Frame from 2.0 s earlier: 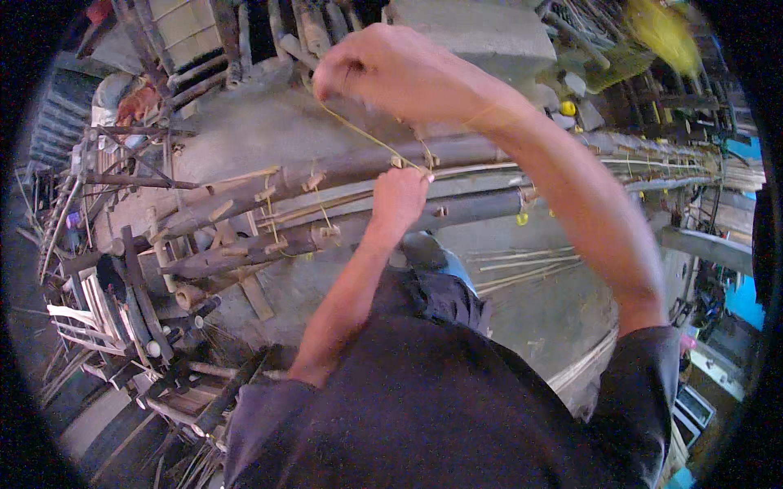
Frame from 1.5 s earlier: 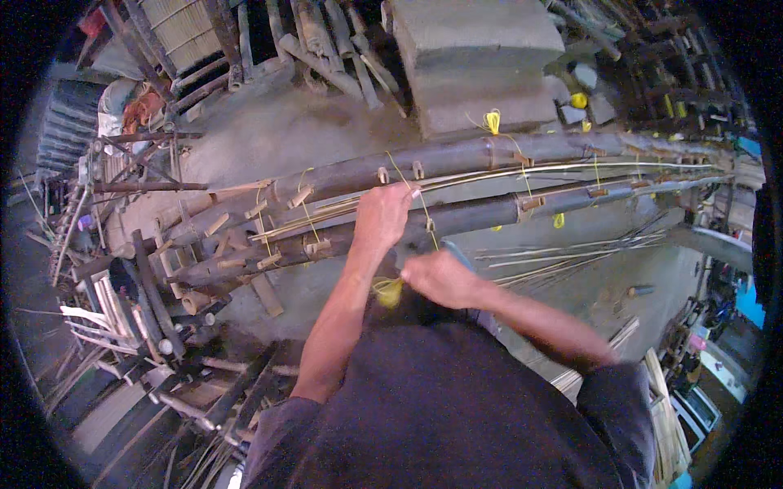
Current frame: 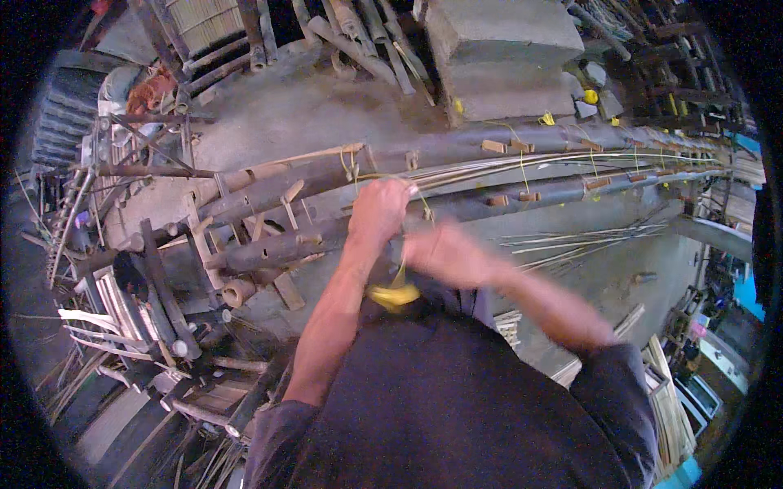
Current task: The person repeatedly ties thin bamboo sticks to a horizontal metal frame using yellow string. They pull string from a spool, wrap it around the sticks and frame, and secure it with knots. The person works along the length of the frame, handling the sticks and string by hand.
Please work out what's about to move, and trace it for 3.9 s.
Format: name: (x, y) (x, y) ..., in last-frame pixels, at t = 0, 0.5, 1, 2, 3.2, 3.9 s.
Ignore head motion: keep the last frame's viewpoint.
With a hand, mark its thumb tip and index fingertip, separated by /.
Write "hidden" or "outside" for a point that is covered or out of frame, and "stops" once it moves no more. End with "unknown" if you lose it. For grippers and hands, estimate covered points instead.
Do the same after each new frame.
yellow string bundle: (394, 295) (402, 258) hidden hidden hidden hidden
yellow string bundle: hidden (408, 125) (401, 71) hidden hidden hidden
yellow string bundle: hidden hidden hidden (360, 136) (360, 136) (332, 166)
left hand: (409, 192)/(401, 197) (409, 94)/(401, 115) (407, 57)/(399, 60) (366, 202)/(360, 202) (354, 205)/(347, 202) (352, 178)/(357, 186)
right hand: (402, 235)/(408, 237) (394, 281)/(401, 279) (411, 308)/(412, 273) (377, 92)/(386, 108) (402, 76)/(411, 85) (333, 281)/(341, 282)

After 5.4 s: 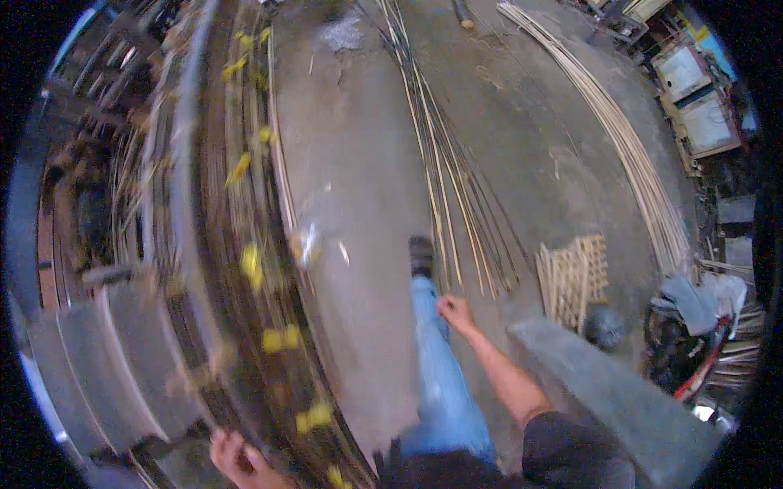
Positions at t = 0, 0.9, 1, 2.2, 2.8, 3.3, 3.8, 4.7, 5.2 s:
thin bamboo stick: hidden (451, 152) (453, 144) (220, 409) (284, 168) (353, 52) outside outside outside
right hand: (441, 311)/(440, 312) (455, 234)/(456, 240) (463, 235)/(465, 240) (250, 434)/(250, 436) (503, 325)/(507, 325) (401, 139)/(407, 145) (489, 101)/(493, 106) outside outside

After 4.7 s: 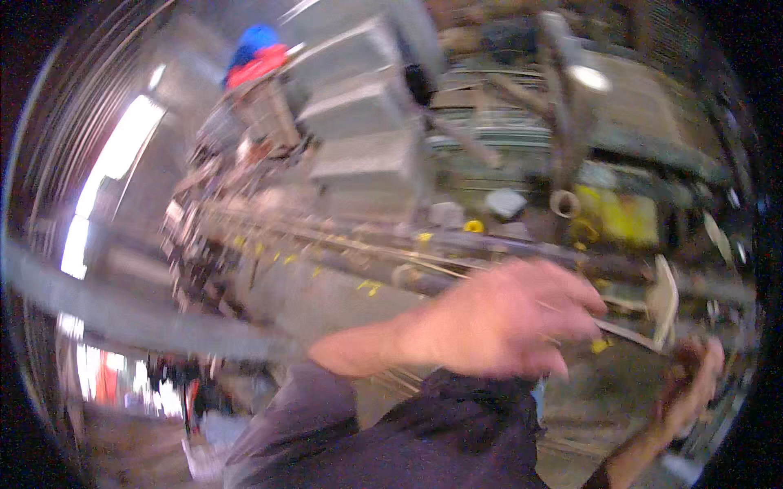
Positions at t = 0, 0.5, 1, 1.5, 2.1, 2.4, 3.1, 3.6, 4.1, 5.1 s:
thin bamboo stick: (489, 291) (507, 260) (491, 277) (468, 269) (469, 266) (469, 266) (549, 266) (613, 258) stops
yellow string bundle: hidden hidden (576, 237) (532, 238) (507, 337) (590, 356) hidden hidden hidden hidden
yellow string bundle: hidden hidden hidden hidden (603, 190) (568, 201) hidden hidden hidden (566, 225)
yellow string bundle: hidden hidden hidden hidden hidden hidden (613, 236) (563, 454) hidden hidden
left hand: (548, 367)/(583, 321) (536, 272)/(528, 275) (550, 285)/(547, 283) (563, 293)/(560, 288) (588, 222)/(584, 235) (563, 225)/(551, 228) (632, 305)/(628, 302) (646, 283)/(640, 290) (651, 210)/(646, 222) (529, 191)/(519, 194)
right hand: (706, 336)/(704, 320) (676, 278)/(659, 289) (545, 365)/(551, 354) (545, 219)/(542, 217) (508, 345)/(515, 350) (575, 367)/(571, 366) (619, 229)/(613, 217) (591, 361)/(591, 353) (592, 375)/(594, 367) (560, 393)/(567, 374)

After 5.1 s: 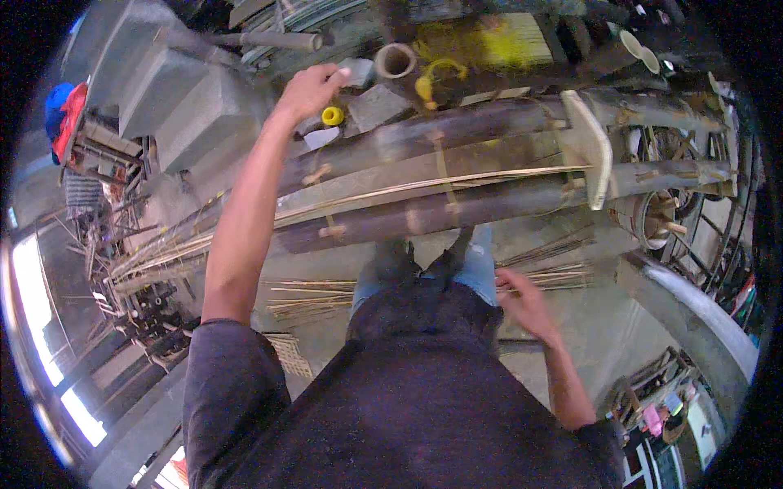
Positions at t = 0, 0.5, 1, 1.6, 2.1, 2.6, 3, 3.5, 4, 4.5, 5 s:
thin bamboo stick: (294, 213) (257, 226) (269, 221) (301, 207) (301, 207) (267, 212) (237, 227) (237, 227) (229, 230) stops
yellow string bundle: (426, 89) (529, 304) (358, 376) (382, 249) hidden hidden hidden hidden hidden hidden hidden
yellow string bundle: hidden hidden hidden (270, 104) (267, 144) (267, 144) hidden hidden hidden hidden hidden
yellow string bundle: hidden hidden hidden hidden hidden hidden (272, 293) (264, 266) hidden hidden hidden
yellow string bundle: hidden hidden hidden hidden hidden hidden hidden hidden (172, 236) (224, 296) hidden
yellow string bundle: hidden hidden hidden hidden hidden hidden hidden hidden hidden (192, 202) (218, 207)
left hand: (351, 73)/(345, 79) (342, 206)/(339, 196) (335, 203)/(334, 202) (312, 135)/(315, 137) (214, 149)/(217, 141) (271, 223)/(272, 219) (243, 209)/(255, 210) (228, 143)/(237, 137) (217, 240)/(220, 233) (195, 230)/(204, 232) (169, 186)/(174, 178)
right hand: (501, 291)/(501, 265) (217, 213)/(232, 204) (324, 270)/(335, 269) (368, 289)/(366, 266) (290, 275)/(298, 260) (218, 172)/(231, 165) (270, 284)/(278, 282) (247, 310)/(244, 284) (162, 224)/(167, 212) (227, 288)/(234, 287) (210, 306)/(210, 287)

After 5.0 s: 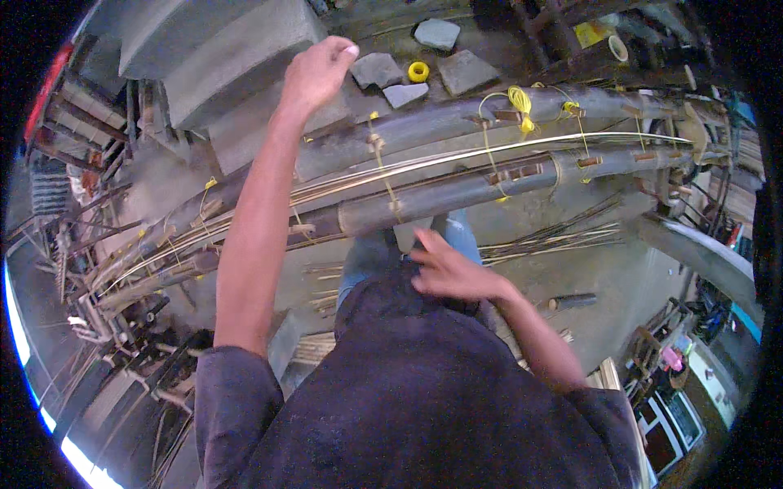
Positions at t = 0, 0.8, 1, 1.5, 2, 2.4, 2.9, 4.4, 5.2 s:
thin bamboo stick: (336, 185) (312, 194) (307, 191) (307, 191) (307, 191) (307, 191) (284, 188) (177, 245) (177, 245)
yellow string bundle: hidden (401, 271) (332, 251) (489, 208) (489, 208) (489, 208) hidden hidden hidden
yellow string bundle: hidden hidden hidden hidden hidden hidden (183, 154) (273, 278) hidden
left hand: (363, 55)/(355, 54) (375, 179)/(369, 176) (373, 141)/(381, 154) (451, 86)/(433, 84) (341, 89)/(336, 83) (307, 146)/(299, 132) (307, 195)/(305, 194) (205, 218)/(204, 207) (165, 236)/(166, 227)
right hand: (422, 278)/(411, 247) (348, 179)/(364, 184) (356, 267)/(368, 263) (497, 256)/(498, 249) (459, 281)/(457, 284) (391, 291)/(393, 275) (217, 163)/(230, 150) (237, 208)/(248, 202) (234, 239)/(246, 237)

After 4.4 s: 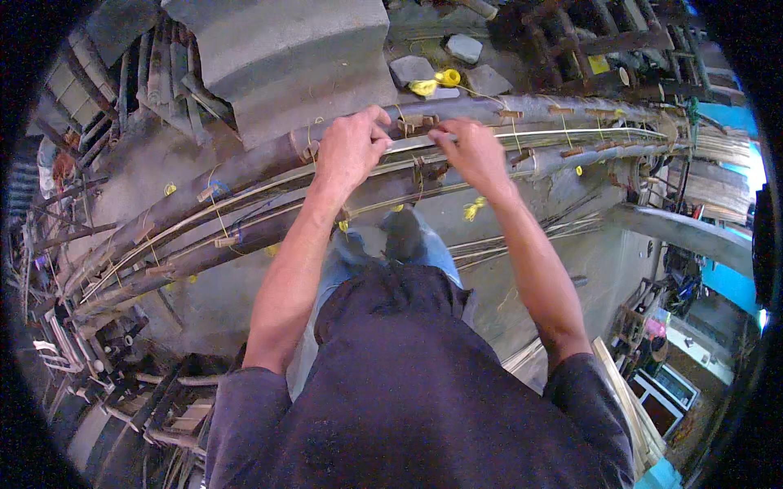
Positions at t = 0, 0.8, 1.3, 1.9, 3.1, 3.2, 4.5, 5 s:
thin bamboo stick: (398, 147) (398, 147) (398, 147) (363, 158) (410, 153) (412, 154) (353, 158) (352, 167)
yellow string bundle: hidden (318, 127) (318, 127) (318, 127) (318, 127) (318, 127) (248, 172) (297, 284)
left hand: (384, 137)/(377, 126) (342, 137)/(343, 127) (356, 146)/(358, 138) (300, 161)/(303, 154) (403, 161)/(396, 158) (403, 162)/(395, 158) (321, 174)/(317, 165) (314, 172)/(317, 177)
right hand: (440, 131)/(445, 130) (431, 165)/(436, 168) (433, 157)/(443, 153) (429, 143)/(436, 141) (374, 67)/(376, 81) (377, 63)/(373, 83) (210, 158)/(202, 146) (308, 269)/(315, 267)

